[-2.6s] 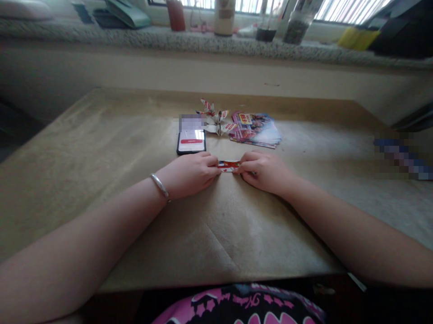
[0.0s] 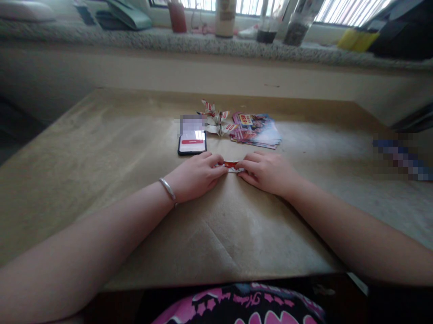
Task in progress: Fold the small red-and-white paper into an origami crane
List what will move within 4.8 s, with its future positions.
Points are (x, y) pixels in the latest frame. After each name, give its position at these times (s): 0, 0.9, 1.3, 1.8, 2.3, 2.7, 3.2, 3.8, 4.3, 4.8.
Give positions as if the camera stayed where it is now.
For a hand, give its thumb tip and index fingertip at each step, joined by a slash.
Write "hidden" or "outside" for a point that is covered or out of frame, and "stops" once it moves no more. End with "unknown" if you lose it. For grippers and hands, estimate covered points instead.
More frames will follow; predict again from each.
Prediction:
left hand: (221, 175)/(227, 172) (224, 169)/(227, 165) (224, 165)/(224, 165) (227, 166)/(223, 167) (225, 167)/(226, 164) (223, 168)/(226, 166) (226, 169)/(222, 170) (224, 170)/(219, 171) stops
right hand: (240, 174)/(240, 169) (237, 169)/(236, 168) (237, 164)/(234, 165) (237, 161)/(234, 163) (236, 165)/(236, 164) (236, 168)/(236, 166) (233, 171)/(236, 169) (236, 170)/(237, 171) (244, 169)/(244, 171) (247, 168)/(247, 170)

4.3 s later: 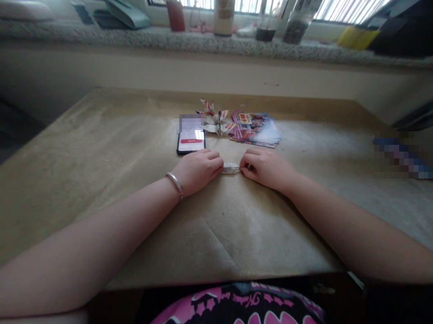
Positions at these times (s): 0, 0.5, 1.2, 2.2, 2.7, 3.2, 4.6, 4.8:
left hand: (223, 168)/(217, 170) (221, 169)/(215, 172) (220, 165)/(220, 168) (223, 170)/(224, 168) (225, 168)/(223, 170) (224, 170)/(221, 171) (227, 181)/(227, 181) (229, 181)/(230, 176)
right hand: (243, 168)/(243, 170) (247, 167)/(246, 170) (238, 165)/(238, 167) (235, 168)/(233, 167) (236, 167)/(236, 168) (229, 174)/(233, 171) (238, 170)/(236, 171) (237, 170)/(236, 172)

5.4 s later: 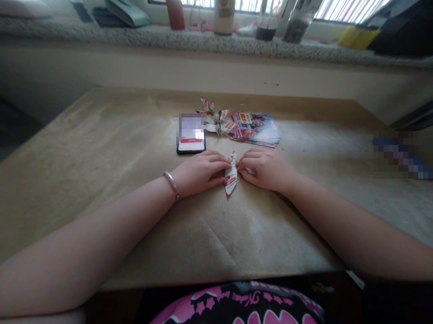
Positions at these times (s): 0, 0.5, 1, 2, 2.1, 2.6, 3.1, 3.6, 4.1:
left hand: (229, 180)/(233, 170) (230, 183)/(234, 173) (230, 183)/(236, 173) (230, 182)/(229, 173) (230, 183)/(230, 173) (228, 180)/(229, 173) (227, 178)/(227, 176) stops
right hand: (242, 171)/(239, 173) (234, 170)/(230, 165) (234, 170)/(233, 163) (238, 173)/(236, 173) (240, 174)/(237, 173) (239, 179)/(237, 178) (241, 173)/(241, 177) (239, 176)/(236, 176) (238, 180)/(234, 181)

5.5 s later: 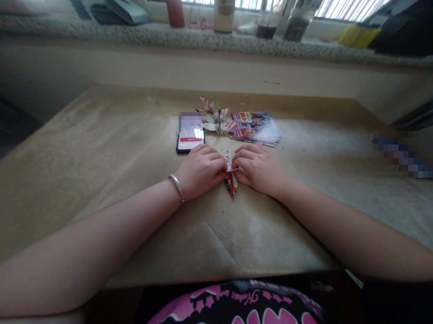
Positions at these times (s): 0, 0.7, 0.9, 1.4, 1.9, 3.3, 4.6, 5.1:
left hand: (228, 171)/(225, 170) (226, 167)/(224, 169) (226, 168)/(224, 168) (226, 166)/(222, 169) (225, 172)/(225, 166) (221, 171)/(231, 168) (217, 176)/(232, 172) (217, 176)/(233, 172)

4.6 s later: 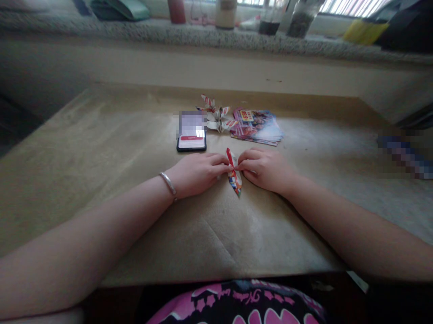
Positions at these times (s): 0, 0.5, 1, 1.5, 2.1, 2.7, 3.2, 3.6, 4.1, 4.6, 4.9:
small red-and-white folded paper: (233, 174) (234, 174) (234, 174) (233, 174) (233, 175) (233, 175) (238, 174) (233, 173) (232, 172) (231, 168) (230, 164)
left hand: (218, 174)/(233, 171) (218, 174)/(234, 171) (217, 174)/(234, 171) (220, 173)/(233, 170) (216, 174)/(232, 169) (219, 174)/(232, 169) (226, 169)/(229, 166) (228, 169)/(225, 166) (228, 172)/(227, 166) (227, 170)/(228, 164) (225, 167)/(229, 161)
right hand: (243, 169)/(237, 172) (240, 167)/(235, 164) (236, 160)/(234, 158) (236, 163)/(234, 163) (240, 174)/(235, 172) (242, 170)/(236, 171) (238, 168)/(232, 167) (236, 173)/(233, 170) (234, 171)/(235, 169) (236, 167)/(237, 165) (237, 167)/(238, 167)

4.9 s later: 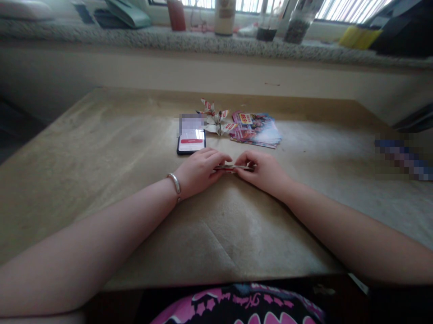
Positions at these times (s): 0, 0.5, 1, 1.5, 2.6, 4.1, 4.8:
small red-and-white folded paper: (230, 167) (232, 171) (232, 171) (239, 173) (232, 172) (231, 162) (232, 163)
left hand: (225, 170)/(228, 164) (226, 175)/(228, 174) (223, 170)/(229, 174) (223, 173)/(230, 173) (224, 174)/(229, 174) (226, 170)/(222, 170) (227, 168)/(222, 171)

